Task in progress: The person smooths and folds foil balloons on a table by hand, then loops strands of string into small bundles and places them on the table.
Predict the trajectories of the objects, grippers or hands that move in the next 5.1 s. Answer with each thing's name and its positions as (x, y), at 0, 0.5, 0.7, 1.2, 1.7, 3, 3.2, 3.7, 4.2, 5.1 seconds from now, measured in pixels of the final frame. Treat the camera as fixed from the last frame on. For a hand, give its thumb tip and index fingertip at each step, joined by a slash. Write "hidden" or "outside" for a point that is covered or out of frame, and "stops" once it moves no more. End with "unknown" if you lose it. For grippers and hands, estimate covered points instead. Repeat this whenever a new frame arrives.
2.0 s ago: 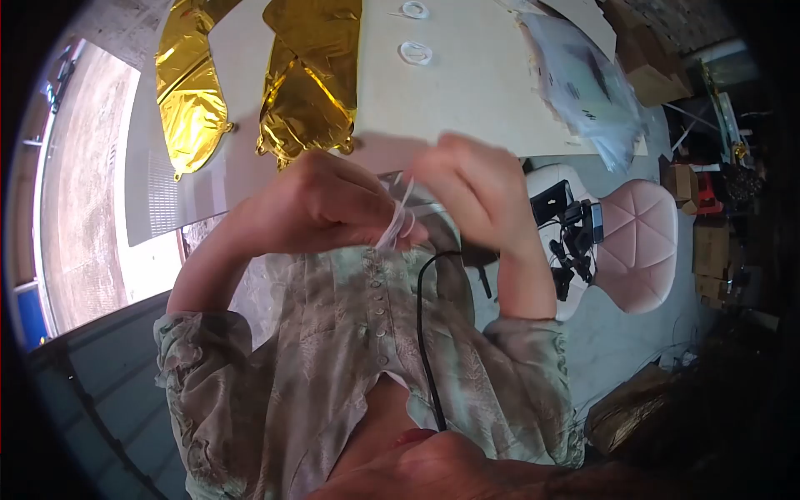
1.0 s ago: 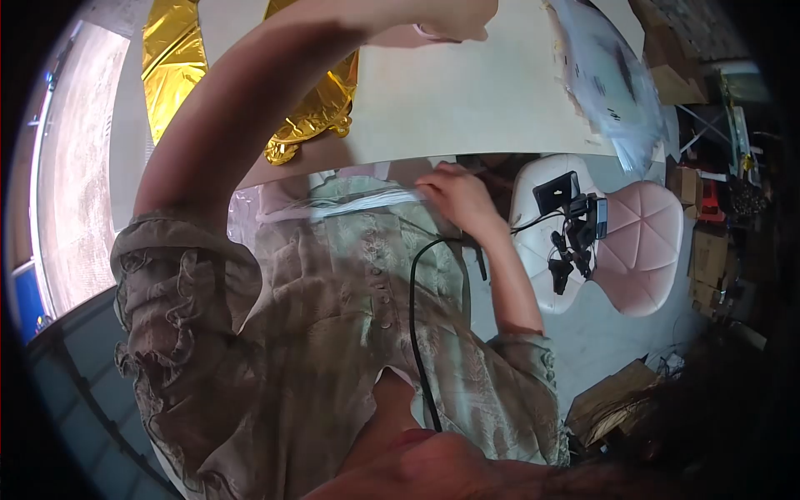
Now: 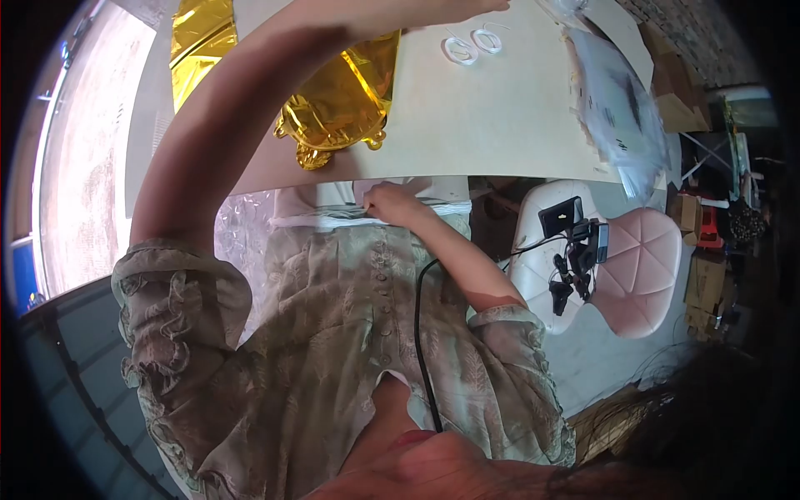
white ribbon string: hidden (377, 205) (399, 232) (451, 178) (479, 110) (446, 137) (450, 55) (517, 103) (477, 64) (505, 60)
left hand: outside (366, 222)/(371, 208) (380, 234)/(388, 222) (427, 113)/(422, 104) (501, 101)/(483, 98) (405, 98)/(411, 96) (447, 99)/(467, 91) (504, 121)/(494, 111) (519, 71)/(500, 56) (386, 219)/(381, 211)
right hand: (372, 208)/(371, 204) (389, 199)/(391, 195) (416, 226)/(412, 227) (584, 154)/(558, 150) (555, 114)/(545, 113) (473, 151)/(459, 143) (435, 174)/(428, 160) (514, 127)/(508, 123) (454, 235)/(450, 227) (439, 202)/(440, 202)

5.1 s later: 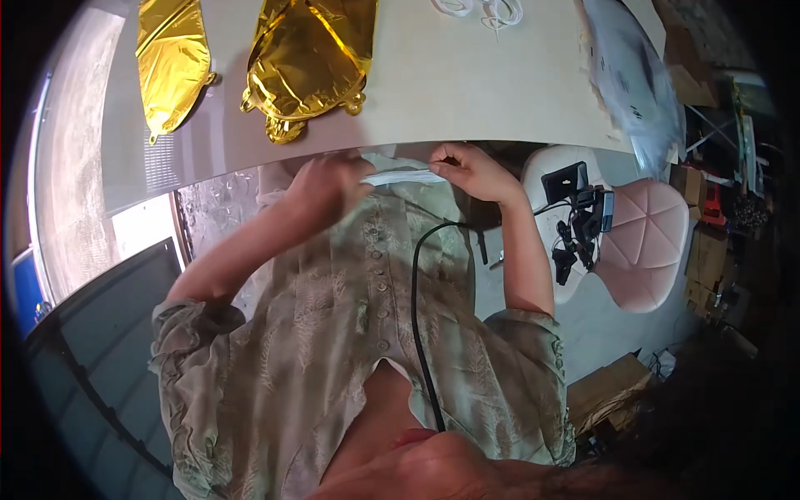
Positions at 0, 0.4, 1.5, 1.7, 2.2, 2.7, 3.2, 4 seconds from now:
white ribbon string: (402, 174) (407, 170) (405, 173) (440, 204) (529, 184) (413, 201) (485, 12) (488, 61)
left hand: (374, 191)/(368, 182) (383, 175)/(376, 171) (386, 192)/(381, 173) (407, 222)/(402, 193) outside outside (486, 6)/(503, 7) (432, 50)/(419, 75)
right hand: (433, 168)/(434, 169) (425, 172)/(426, 170) (433, 175)/(433, 173) (462, 203)/(463, 196) (619, 87)/(544, 85) (565, 68)/(530, 74) (494, 92)/(472, 74) (471, 124)/(455, 118)

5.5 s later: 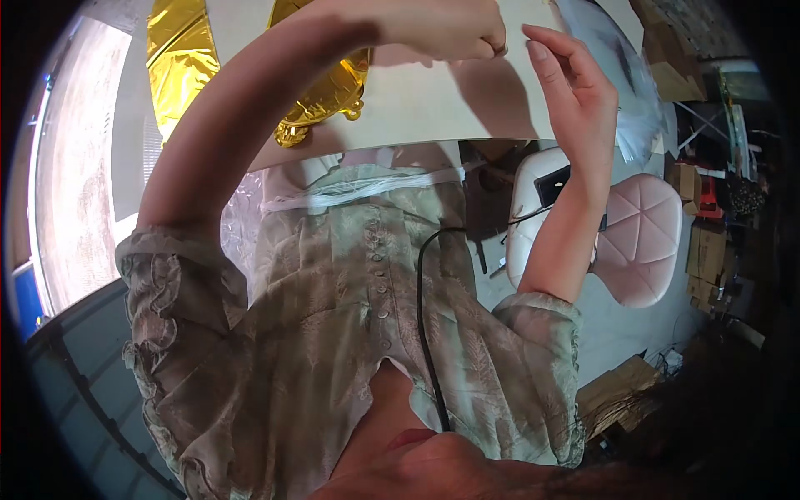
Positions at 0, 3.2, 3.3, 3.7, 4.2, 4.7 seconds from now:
white ribbon string: (500, 50) (476, 53) stops
white ribbon string: hidden (489, 14) (440, 175) (462, 173) (443, 96) (439, 156)
left hand: (482, 51)/(471, 52) outside outside outside/(532, 29) (401, 161)/(427, 168) (416, 176)/(415, 154)
right hand: (534, 48)/(528, 36) (530, 38)/(519, 23) (494, 140)/(468, 112) (521, 56)/(503, 53) (503, 73)/(494, 67) (465, 112)/(461, 103)

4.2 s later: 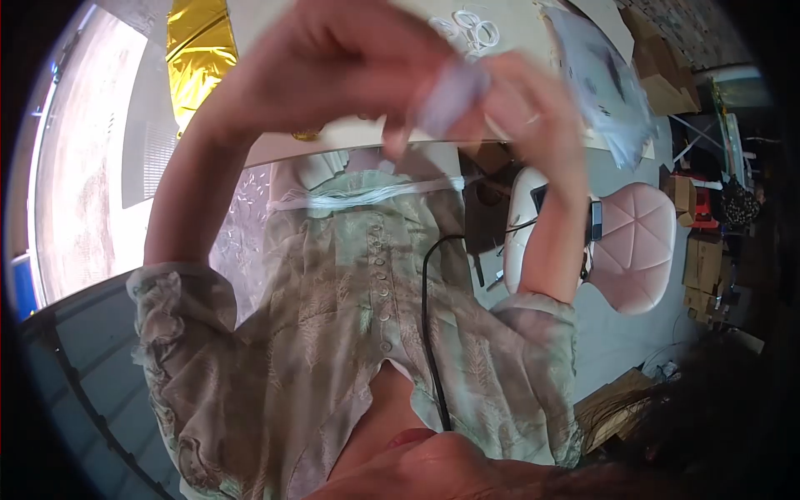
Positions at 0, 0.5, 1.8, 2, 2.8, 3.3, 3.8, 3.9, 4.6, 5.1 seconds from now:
white ribbon string: (450, 97) (445, 153) (465, 42) (422, 41) stops
white ribbon string: hidden hidden hidden hidden (448, 180) (462, 151) (496, 55) (485, 42) (479, 75) (441, 194)
left hand: (415, 149)/(436, 159) (425, 168)/(423, 151) (446, 52)/(424, 35) (480, 25)/(460, 11) (426, 225)/(427, 237) (480, 119)/(430, 143) (484, 78)/(487, 94) (502, 66)/(471, 78) (458, 116)/(469, 123) (416, 173)/(416, 172)
right hand: (502, 79)/(494, 75) (469, 112)/(465, 105) (374, 185)/(375, 183) (377, 185)/(378, 184) (454, 179)/(444, 165) (497, 111)/(490, 100) (523, 68)/(517, 57) (432, 190)/(423, 182) (482, 99)/(476, 99) (489, 120)/(475, 117)

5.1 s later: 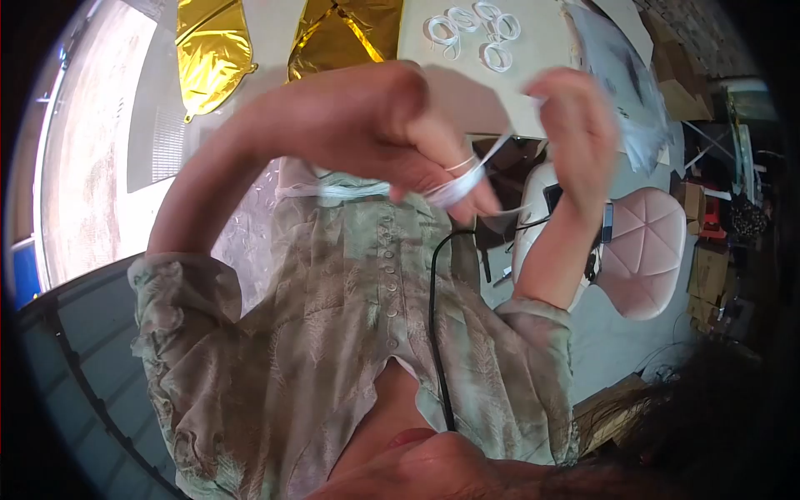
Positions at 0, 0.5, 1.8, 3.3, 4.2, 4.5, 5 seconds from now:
white ribbon string: (458, 186) (448, 174) (459, 95) (502, 28) stops
white ribbon string: hidden hidden hidden hidden (345, 186) (372, 178) (481, 148)
left hand: (433, 163)/(433, 162) (430, 173)/(397, 165) (451, 87)/(436, 84) (495, 33)/(500, 25) (330, 190)/(329, 178) (363, 186)/(368, 165) (539, 35)/(539, 39)
right hand: (510, 112)/(496, 108) (480, 172)/(474, 164) (478, 102)/(481, 87) (478, 152)/(482, 137) (358, 190)/(359, 187) (386, 182)/(388, 180) (517, 119)/(450, 144)

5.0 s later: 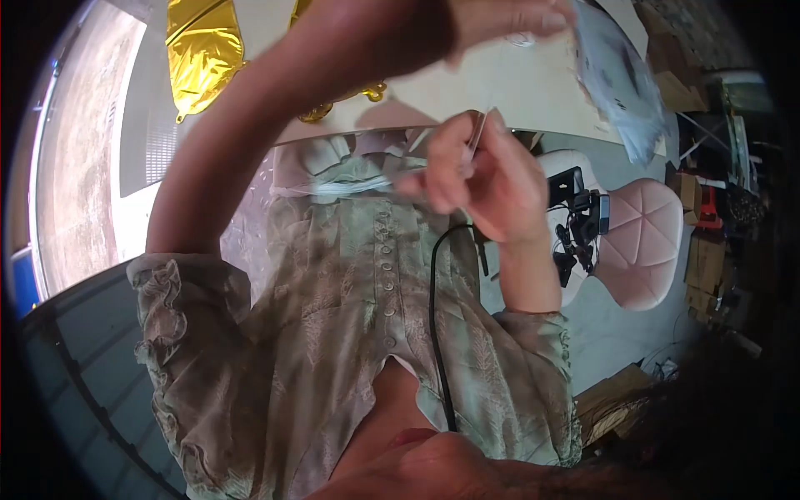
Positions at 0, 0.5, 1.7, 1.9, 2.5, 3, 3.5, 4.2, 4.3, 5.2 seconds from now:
white ribbon string: (478, 135) (528, 73) (518, 29) (447, 21) (497, 68) (500, 31) (460, 25) (460, 25) (460, 25) hidden
white ribbon string: hidden hidden hidden hidden hidden hidden hidden (368, 180) (384, 182) (500, 34)
left hand: (535, 21)/(535, 25) (530, 90)/(514, 91) (471, 22)/(498, 25) (434, 32)/(454, 27) (505, 87)/(504, 80) (487, 24)/(472, 34) (477, 18)/(448, 4) (370, 187)/(366, 174) (377, 189)/(375, 179) (556, 78)/(541, 85)
right hand: (514, 107)/(446, 132) (522, 105)/(529, 77) (485, 142)/(473, 124) (512, 92)/(493, 91) (471, 146)/(467, 136) (462, 149)/(455, 139) (361, 178)/(361, 175) (392, 176)/(390, 173) (403, 183)/(399, 179) (526, 69)/(511, 63)

